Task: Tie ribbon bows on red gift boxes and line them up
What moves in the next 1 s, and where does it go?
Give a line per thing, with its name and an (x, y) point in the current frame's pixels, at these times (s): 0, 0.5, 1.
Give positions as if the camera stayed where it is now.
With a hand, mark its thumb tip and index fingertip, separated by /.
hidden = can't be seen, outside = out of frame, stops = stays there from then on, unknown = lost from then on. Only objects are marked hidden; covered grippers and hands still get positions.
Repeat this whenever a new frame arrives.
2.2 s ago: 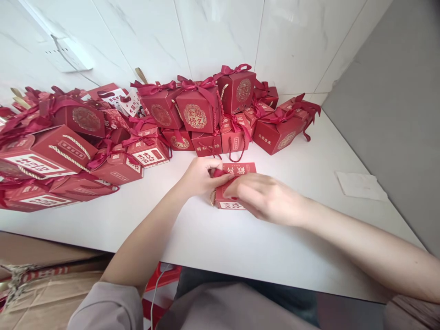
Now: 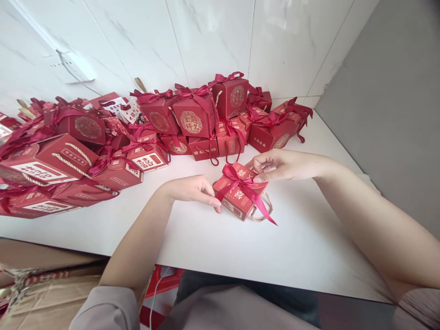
red gift box with white label and rope handles: (239, 191) (240, 191) (238, 175)
left hand: (220, 206)/(222, 212) (215, 208)/(227, 167) (231, 186)/(225, 154)
right hand: (257, 183)/(263, 179) (271, 180)/(252, 171) (257, 137)/(248, 141)

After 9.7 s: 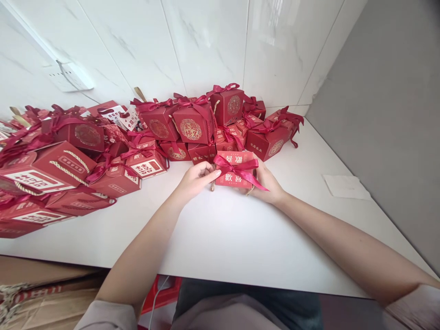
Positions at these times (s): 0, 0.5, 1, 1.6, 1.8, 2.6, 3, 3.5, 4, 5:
red gift box with white label and rope handles: (235, 171) (235, 172) (229, 171) (227, 171) (227, 171) (230, 163) (228, 167) (216, 166) (220, 168) (232, 176)
left hand: (222, 171)/(215, 176) (216, 193)/(214, 167) unknown

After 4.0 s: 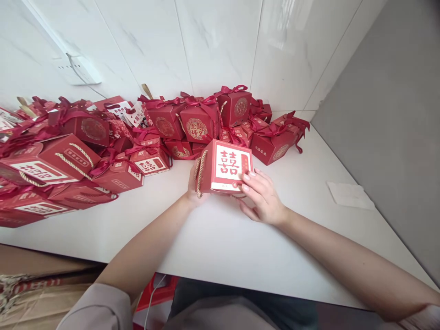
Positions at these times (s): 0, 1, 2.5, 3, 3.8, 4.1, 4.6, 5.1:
red gift box with white label and rope handles: (225, 169) (236, 178) (235, 177) (221, 172) (230, 178) (228, 178) (226, 173) (217, 177)
left hand: (200, 158)/(222, 156) (212, 166)/(245, 187) (213, 166)/(243, 180) (217, 175)/(210, 148) (215, 178)/(219, 171) (197, 163)/(190, 171) (183, 154)/(176, 163) (205, 173)/(203, 170)
right hand: (239, 199)/(243, 186) (238, 215)/(271, 158) (235, 205)/(253, 162) (239, 198)/(240, 172) (246, 180)/(251, 171) (255, 177)/(258, 174) (277, 152)/(274, 159) (254, 178)/(247, 185)

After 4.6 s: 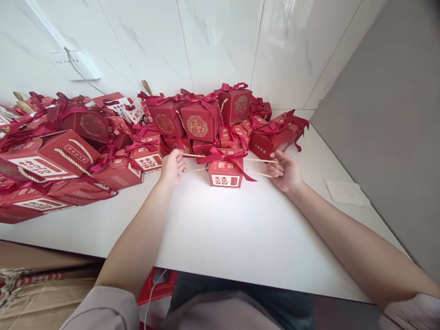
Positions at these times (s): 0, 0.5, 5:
red gift box with white label and rope handles: (225, 171) (216, 174) hidden
left hand: (183, 152)/(176, 160) (205, 171)/(203, 168) unknown
right hand: (277, 150)/(273, 157) (253, 175)/(246, 182) (249, 186)/(246, 187)

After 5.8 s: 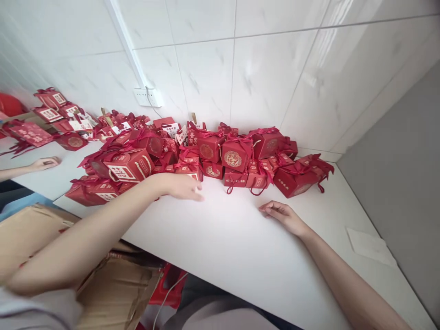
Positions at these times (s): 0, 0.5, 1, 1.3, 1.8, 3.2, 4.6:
red gift box with gold emblem: (297, 178) (297, 178) (297, 176) (303, 180) (249, 207) (253, 207) (258, 207)
left hand: (204, 200)/(202, 192) (232, 183)/(226, 175) (230, 181)/(225, 177) (241, 186)/(237, 180) (231, 178)/(249, 182) (239, 190)/(234, 195) (238, 204)/(243, 201)
right hand: (267, 209)/(263, 212) (273, 197)/(271, 196) (289, 183)/(323, 173) (312, 185)/(321, 176) (272, 202)/(269, 192) (270, 206)/(263, 199) (283, 198)/(284, 207)

